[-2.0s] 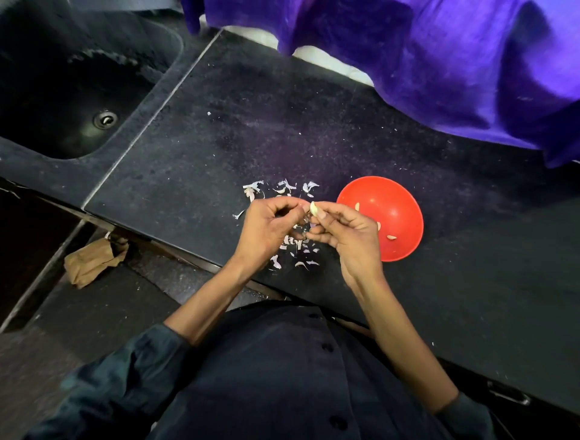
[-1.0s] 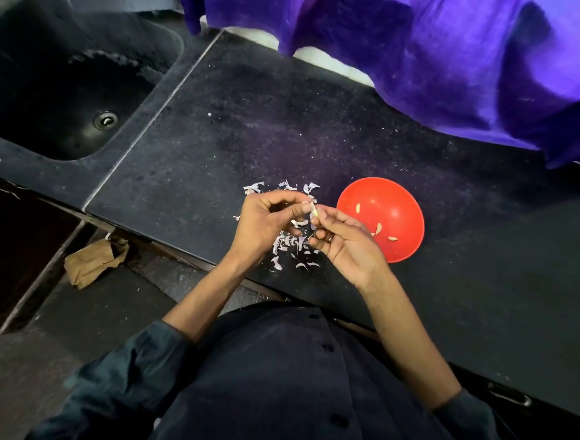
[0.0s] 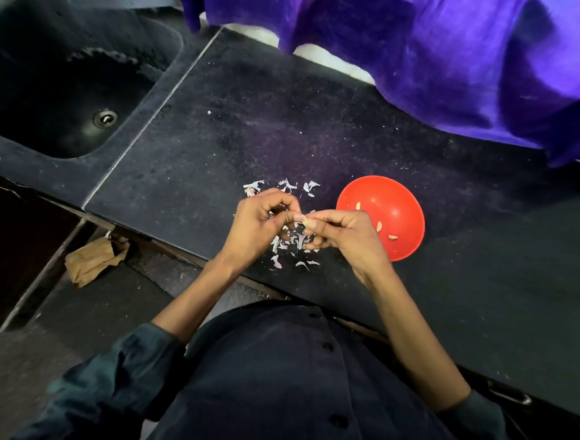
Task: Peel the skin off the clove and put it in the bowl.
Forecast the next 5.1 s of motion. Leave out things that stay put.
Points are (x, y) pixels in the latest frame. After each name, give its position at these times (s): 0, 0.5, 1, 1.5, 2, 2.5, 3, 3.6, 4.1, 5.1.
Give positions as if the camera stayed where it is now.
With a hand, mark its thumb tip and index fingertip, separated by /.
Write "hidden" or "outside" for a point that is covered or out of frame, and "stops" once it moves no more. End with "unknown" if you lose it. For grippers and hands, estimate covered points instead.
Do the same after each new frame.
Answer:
garlic clove: (304, 220) (307, 209) (321, 199) (317, 206) (317, 209) (313, 209) (312, 207) (314, 204) (320, 204) (313, 211)
left hand: (300, 213)/(300, 214) (295, 209)/(299, 210) (303, 207)/(308, 197) (309, 210)/(314, 204) (310, 212)/(314, 205) (305, 206)/(311, 208) (304, 207)/(310, 210) (306, 206)/(311, 204) (300, 200)/(306, 199) (311, 207)/(315, 195)
right hand: (306, 222)/(301, 216) (310, 215)/(299, 213) (326, 203)/(317, 197) (320, 209)/(316, 199) (322, 211)/(317, 200) (319, 209)/(315, 198) (313, 209)/(312, 201) (320, 205)/(319, 196) (324, 208)/(318, 195) (318, 214)/(316, 194)

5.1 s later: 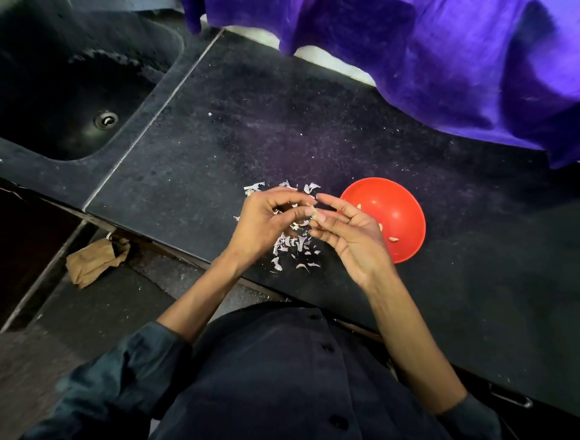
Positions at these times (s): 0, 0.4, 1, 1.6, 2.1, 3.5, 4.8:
left hand: (311, 209)/(315, 198) (310, 212)/(305, 208) (304, 210)/(304, 208) (305, 206)/(303, 209) (298, 207)/(307, 204) (302, 204)/(307, 204) (311, 209)/(309, 210)
right hand: (319, 217)/(317, 196) (312, 219)/(313, 196) (313, 221)/(311, 198) (317, 218)/(310, 199) (325, 214)/(322, 201) (328, 209)/(321, 200) (318, 220)/(310, 211)

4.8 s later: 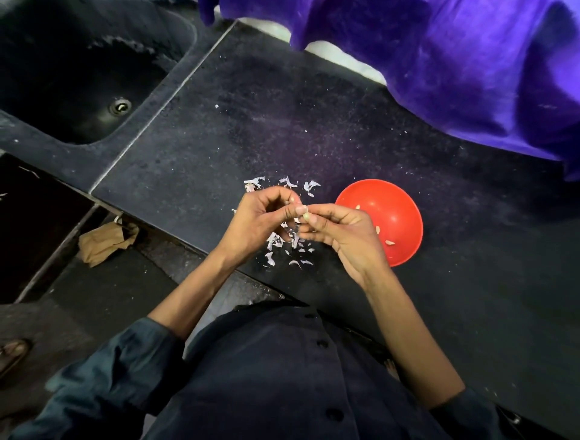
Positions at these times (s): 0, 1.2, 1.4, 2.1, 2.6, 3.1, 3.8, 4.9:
garlic clove: (305, 213) (300, 211) (308, 211) (299, 207) (300, 206) (320, 216) (356, 232) (344, 213)
left hand: (303, 208)/(300, 208) (293, 209)/(292, 212) (294, 211)/(293, 211) (291, 206)/(296, 202) (287, 199)/(292, 205) (292, 213)/(285, 212) (314, 225)/(328, 207) (258, 214)/(271, 206)
right hand: (309, 219)/(302, 209) (299, 218)/(290, 201) (304, 213)/(299, 200) (303, 210)/(299, 198) (305, 210)/(300, 197) (319, 214)/(317, 205) (355, 233)/(359, 218) (295, 194)/(293, 195)

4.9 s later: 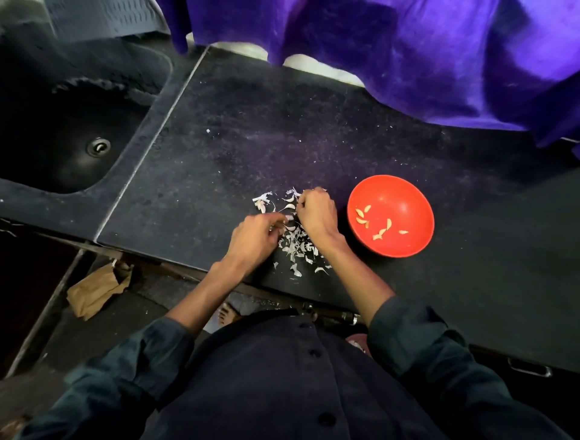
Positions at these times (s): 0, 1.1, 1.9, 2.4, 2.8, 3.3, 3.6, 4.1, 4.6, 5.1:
garlic clove: hidden (319, 222) (316, 211) (317, 208) (323, 205) (322, 212) (319, 214) (316, 212) (315, 209) (319, 206)
left hand: (277, 228)/(287, 218) (316, 215)/(314, 213) (311, 206)/(312, 208) (313, 204)/(319, 209) (309, 200)/(309, 203) (313, 208)/(320, 203) (318, 213)/(318, 212) (317, 210)/(313, 207) (319, 204)/(319, 208) (320, 201)/(317, 205)
right hand: (305, 202)/(303, 203) (319, 227)/(314, 216) (319, 215)/(316, 207) (319, 211)/(319, 202) (327, 208)/(325, 201) (328, 214)/(324, 208) (325, 218)/(319, 210) (321, 215)/(314, 210) (319, 214)/(315, 205) (324, 211)/(317, 205)

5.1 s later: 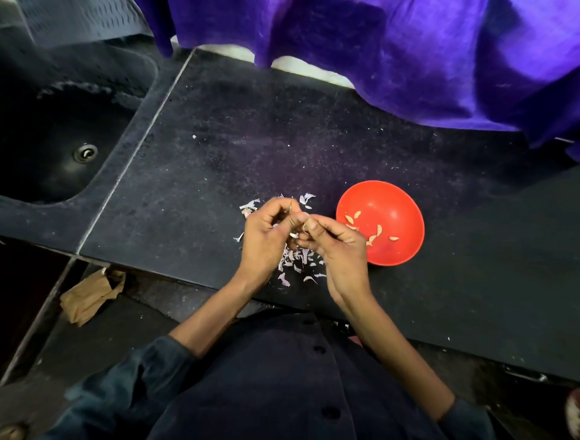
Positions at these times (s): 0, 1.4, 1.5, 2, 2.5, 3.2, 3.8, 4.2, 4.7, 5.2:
garlic clove: (304, 219) (310, 220) (310, 219) (308, 231) (309, 229) (309, 224) (317, 224) (310, 224) (308, 232) (304, 227)
left hand: (304, 213)/(300, 217) (305, 220)/(307, 217) (304, 221)/(308, 216) (303, 233)/(308, 233) (299, 228)/(308, 233) (296, 223)/(306, 226) (298, 221)/(297, 218) (304, 219)/(308, 205) (308, 229)/(305, 225) (304, 221)/(302, 224)
right hand: (309, 223)/(301, 217) (312, 220)/(309, 214) (312, 220)/(309, 213) (309, 228)/(306, 222) (314, 229)/(307, 221) (308, 226)/(310, 212) (315, 229)/(314, 215) (315, 229)/(314, 212) (310, 235)/(311, 209) (308, 232)/(308, 210)

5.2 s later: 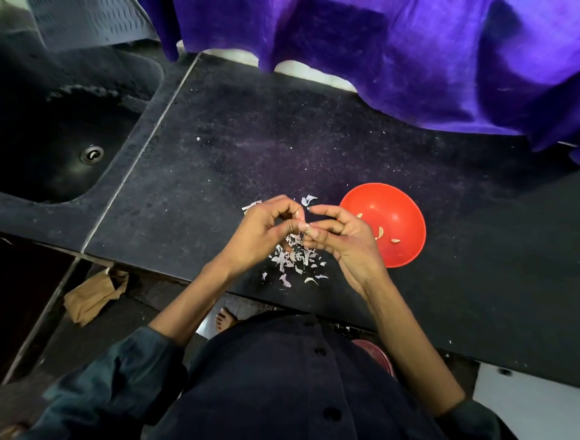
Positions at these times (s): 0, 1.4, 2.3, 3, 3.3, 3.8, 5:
garlic clove: (305, 228) (317, 222) (313, 223) (317, 226) (320, 228) (360, 232) (386, 221)
left hand: (305, 222)/(303, 224) (297, 224)/(296, 210) (300, 218)/(309, 219) (295, 218)/(287, 225) (298, 224)/(289, 229) (329, 234)/(337, 212) (254, 233)/(257, 217)
right hand: (309, 233)/(309, 211) (322, 226)/(313, 215) (314, 225)/(314, 215) (319, 229)/(315, 219) (317, 234)/(315, 226) (357, 234)/(357, 226) (284, 214)/(281, 214)

